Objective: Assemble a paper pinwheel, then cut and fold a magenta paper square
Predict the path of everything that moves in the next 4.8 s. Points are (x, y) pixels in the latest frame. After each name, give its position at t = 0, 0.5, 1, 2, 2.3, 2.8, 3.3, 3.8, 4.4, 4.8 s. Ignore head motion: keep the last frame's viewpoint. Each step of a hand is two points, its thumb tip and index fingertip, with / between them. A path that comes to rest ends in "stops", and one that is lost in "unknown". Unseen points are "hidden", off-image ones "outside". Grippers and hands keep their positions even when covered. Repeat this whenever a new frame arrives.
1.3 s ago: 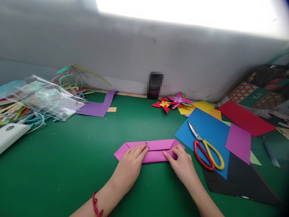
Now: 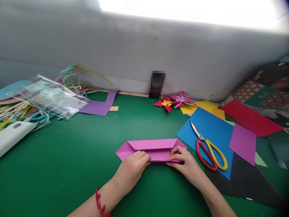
left hand: (147, 162)/(149, 165) (148, 159)/(151, 162) (147, 153)/(147, 155) (148, 154)/(152, 143) (149, 153)/(152, 143) (147, 167)/(154, 165) (149, 159)/(149, 158) (145, 157)/(148, 153) (144, 169)/(153, 157) (143, 166)/(154, 157)
right hand: (167, 162)/(166, 162) (167, 158)/(169, 164) (165, 152)/(170, 161) (164, 153)/(175, 157) (163, 152)/(171, 159) (168, 162)/(167, 162) (168, 158)/(170, 163) (165, 152)/(175, 160) (165, 152)/(176, 160) (166, 153)/(169, 154)

